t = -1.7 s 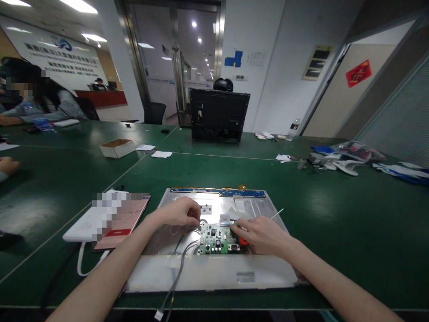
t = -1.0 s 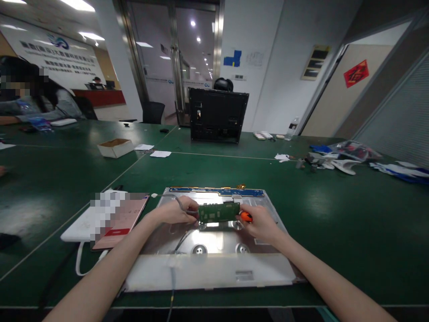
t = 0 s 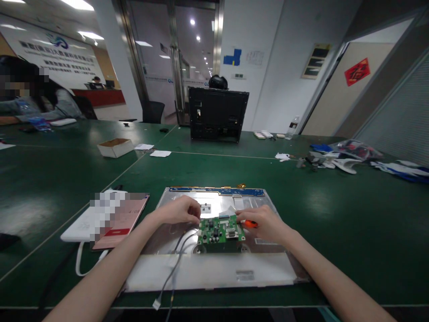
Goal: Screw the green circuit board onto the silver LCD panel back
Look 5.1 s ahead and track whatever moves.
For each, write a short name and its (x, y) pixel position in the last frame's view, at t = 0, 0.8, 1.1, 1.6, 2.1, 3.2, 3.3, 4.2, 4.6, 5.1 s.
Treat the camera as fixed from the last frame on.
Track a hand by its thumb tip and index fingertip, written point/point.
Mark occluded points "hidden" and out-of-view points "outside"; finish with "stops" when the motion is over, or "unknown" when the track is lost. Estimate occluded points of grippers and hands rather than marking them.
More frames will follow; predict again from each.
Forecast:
orange-handled screwdriver: (251, 224) (250, 222) (247, 231) (246, 232) (254, 224) (277, 197) (281, 196) (262, 207) (261, 208) (257, 194)
left hand: (200, 224)/(197, 221) (201, 228)/(203, 220) (202, 229)/(206, 223) (202, 229)/(207, 225) (202, 229)/(206, 224) (205, 202)/(207, 201) (205, 204)/(209, 203) (209, 220)/(210, 221) stops
right hand: (244, 227)/(238, 226) (240, 234)/(236, 221) (244, 258)/(231, 221) (242, 252)/(230, 222) (248, 242)/(236, 211) (260, 198)/(253, 193) (268, 189)/(259, 188) (261, 188)/(249, 200) (260, 189)/(249, 199) (260, 175)/(253, 187)

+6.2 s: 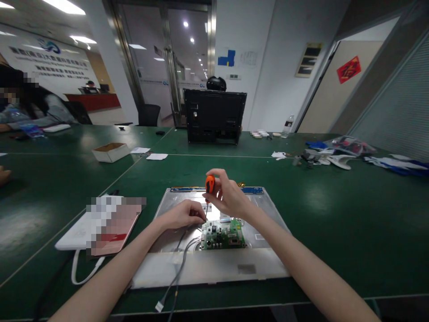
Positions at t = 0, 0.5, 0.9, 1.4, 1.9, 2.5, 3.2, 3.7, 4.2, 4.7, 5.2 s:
right hand: (207, 196)/(208, 178) (206, 200)/(200, 188) (205, 200)/(200, 188) (201, 201)/(196, 189) (204, 202)/(199, 192) (208, 201)/(202, 192) stops

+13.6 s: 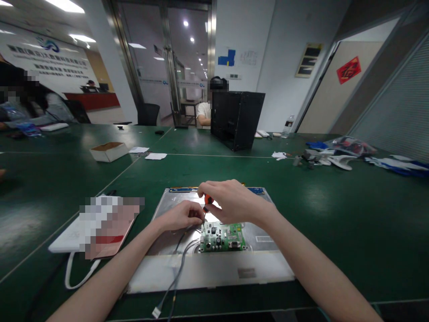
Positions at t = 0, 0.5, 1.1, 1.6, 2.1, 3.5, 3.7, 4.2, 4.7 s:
right hand: (209, 205)/(201, 199) (209, 208)/(201, 201) (210, 208)/(200, 200) (207, 207)/(204, 200) (206, 203)/(210, 198) (208, 202)/(206, 198) (206, 202)/(206, 198) (202, 198)/(206, 197) (207, 201)/(206, 197)

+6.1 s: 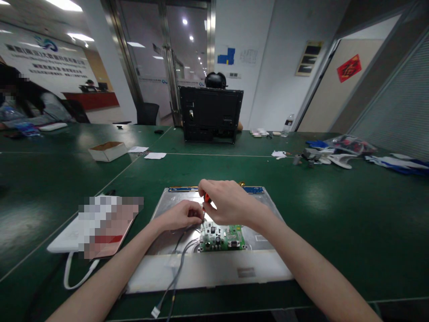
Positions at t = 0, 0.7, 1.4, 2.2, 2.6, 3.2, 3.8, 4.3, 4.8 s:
right hand: (207, 203)/(204, 199) (194, 197)/(206, 195) (203, 202)/(201, 197) (204, 203)/(200, 197) (198, 203)/(203, 199) (202, 204)/(198, 198) (205, 201)/(201, 196) (199, 202)/(207, 198) (197, 204)/(202, 196)

